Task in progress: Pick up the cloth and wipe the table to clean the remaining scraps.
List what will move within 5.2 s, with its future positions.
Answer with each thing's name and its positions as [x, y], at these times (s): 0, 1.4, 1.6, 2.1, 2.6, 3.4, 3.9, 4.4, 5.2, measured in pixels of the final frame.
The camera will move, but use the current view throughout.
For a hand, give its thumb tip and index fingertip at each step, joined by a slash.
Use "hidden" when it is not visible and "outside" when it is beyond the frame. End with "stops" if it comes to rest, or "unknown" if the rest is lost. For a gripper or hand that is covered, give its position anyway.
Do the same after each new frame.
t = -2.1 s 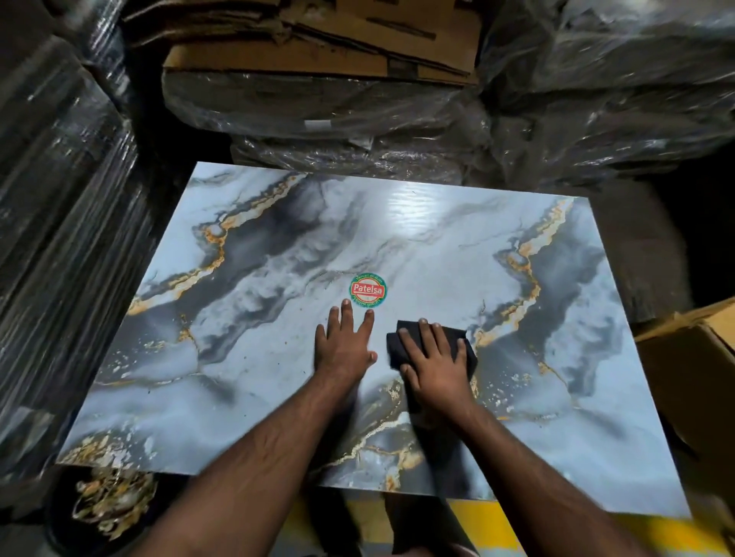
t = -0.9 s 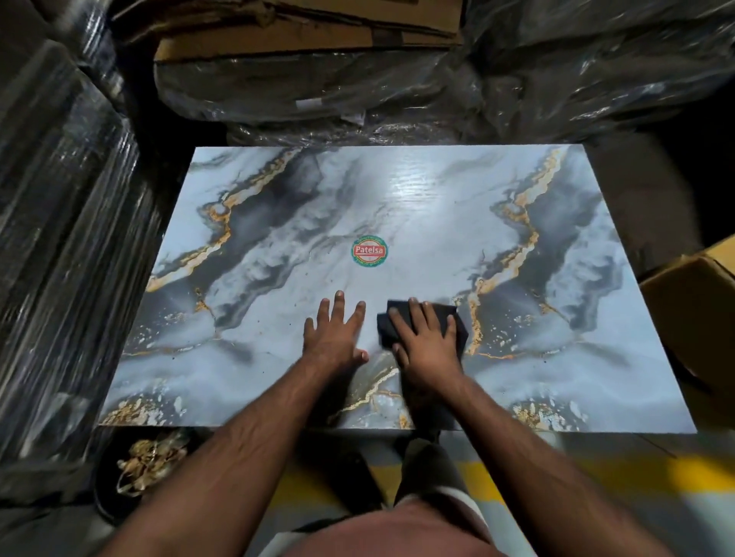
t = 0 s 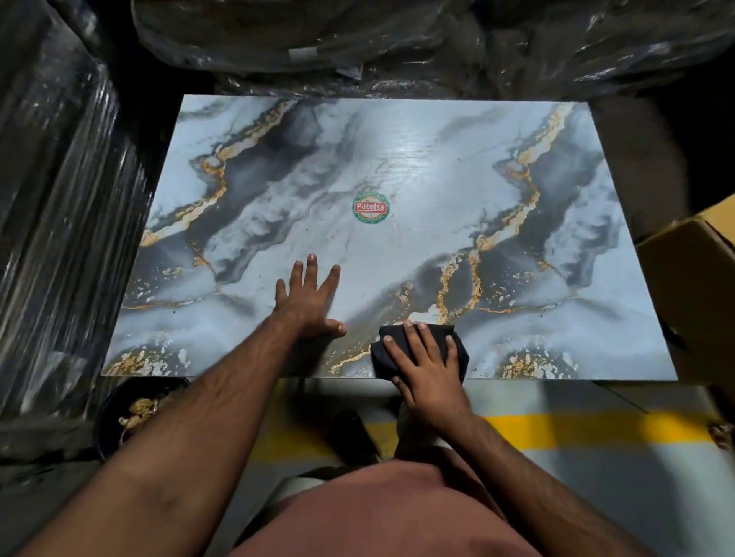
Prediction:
folded black cloth: [419, 353] [392, 312] [386, 268] [391, 277] [387, 199] [400, 190] [390, 115] [390, 113] [354, 113]
left hand: [344, 330]/[334, 263] [344, 328]/[332, 261] [344, 328]/[332, 261] [332, 266]/[321, 234] [344, 254]/[336, 208] [338, 212]/[324, 163] [337, 210]/[323, 161] [337, 209]/[324, 161] [300, 223]/[287, 168]
right hand: [397, 381]/[392, 341] [365, 331]/[365, 299] [361, 283]/[361, 253] [366, 295]/[364, 260] [361, 211]/[363, 183] [377, 201]/[376, 172] [369, 122]/[370, 101] [367, 117]/[371, 95] [332, 117]/[335, 95]

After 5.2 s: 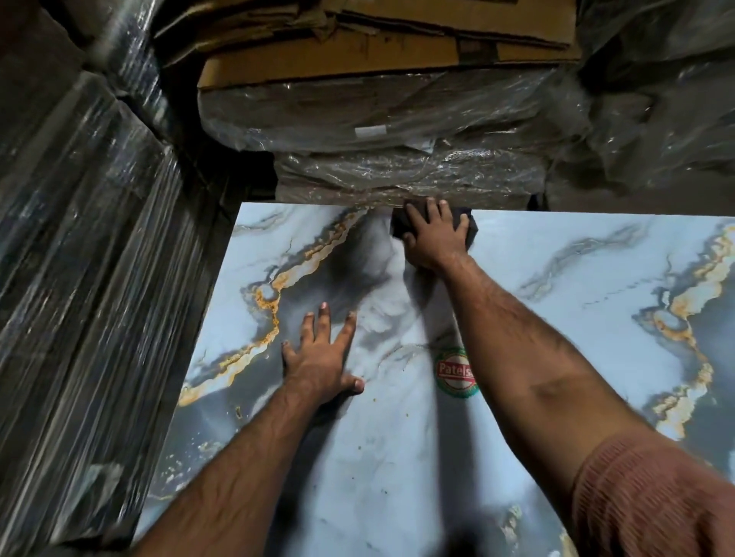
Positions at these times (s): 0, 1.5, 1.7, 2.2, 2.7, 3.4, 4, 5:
folded black cloth: [434, 227] [416, 395] [410, 333] [408, 465] [410, 543] outside outside outside
left hand: [364, 384]/[351, 309] [365, 386]/[350, 312] [362, 383]/[350, 314] [340, 494]/[345, 402] [340, 496]/[344, 404] outside/[337, 473] outside/[281, 526] outside/[248, 518]
right hand: [407, 234]/[412, 204] [387, 430]/[388, 388] [381, 355]/[384, 315] [376, 513]/[380, 459] outside/[378, 528] outside outside outside

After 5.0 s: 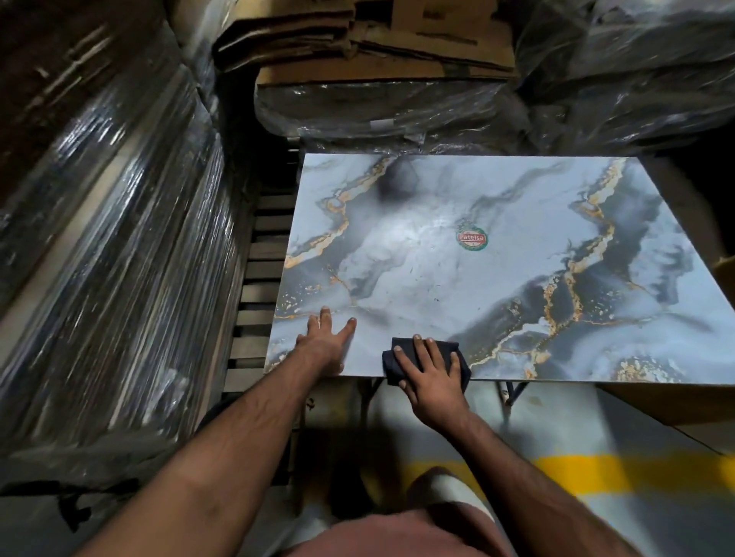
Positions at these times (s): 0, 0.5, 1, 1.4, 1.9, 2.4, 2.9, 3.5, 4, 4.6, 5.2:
folded black cloth: [426, 363] [420, 309] [416, 298] [419, 304] [408, 216] [407, 203] [402, 201] [399, 162] [383, 170] [377, 231] [372, 257]
left hand: [334, 361]/[352, 317] [340, 358]/[339, 304] [370, 322]/[367, 277] [371, 288]/[365, 265] [368, 274]/[360, 236] [365, 233]/[354, 198] [365, 234]/[355, 197] [360, 237]/[349, 200] [353, 243]/[342, 207] [343, 281]/[334, 240] [345, 282]/[334, 242]
right hand: [401, 384]/[399, 359] [397, 324]/[394, 296] [393, 312]/[391, 283] [402, 333]/[396, 305] [388, 224]/[388, 204] [390, 211]/[389, 191] [386, 212]/[384, 192] [383, 164]/[387, 150] [366, 177]/[366, 161] [358, 240]/[358, 219] [350, 266]/[353, 250]

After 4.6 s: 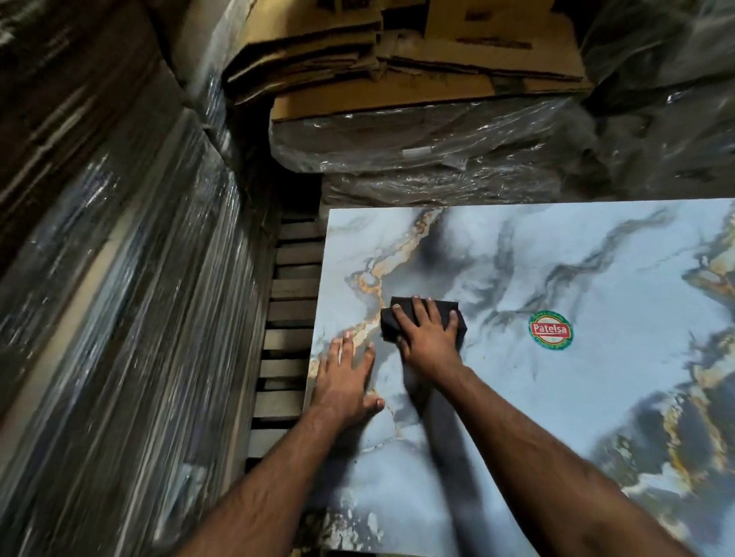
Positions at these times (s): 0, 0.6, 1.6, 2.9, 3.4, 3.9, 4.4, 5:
folded black cloth: [423, 320] [420, 366] [430, 395] [374, 506] [351, 502] [346, 408] [353, 362] [354, 285]
left hand: [382, 398]/[369, 338] [385, 399]/[370, 340] [359, 496]/[362, 422] [321, 495]/[304, 437] [293, 480]/[305, 436] [290, 442]/[293, 390] [311, 377]/[314, 369] [320, 338]/[323, 316]
right hand: [399, 334]/[397, 303] [392, 385]/[394, 350] [400, 413]/[401, 369] [347, 525]/[343, 473] [327, 529]/[318, 476] [316, 420]/[318, 381] [329, 379]/[328, 345] [331, 298]/[329, 270]

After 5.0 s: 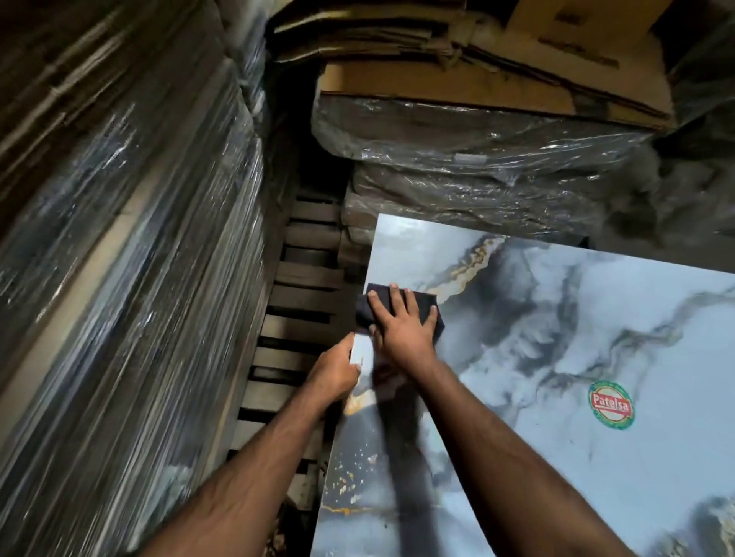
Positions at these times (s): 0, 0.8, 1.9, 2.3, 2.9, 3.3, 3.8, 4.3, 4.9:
folded black cloth: [400, 312] [403, 235] [416, 448] outside outside outside outside outside outside
left hand: [355, 368]/[358, 339] [364, 339]/[354, 309] [328, 477]/[323, 460] outside outside outside outside outside outside
right hand: [373, 323]/[374, 289] [379, 242]/[380, 216] [439, 415]/[398, 418] outside outside outside outside outside outside

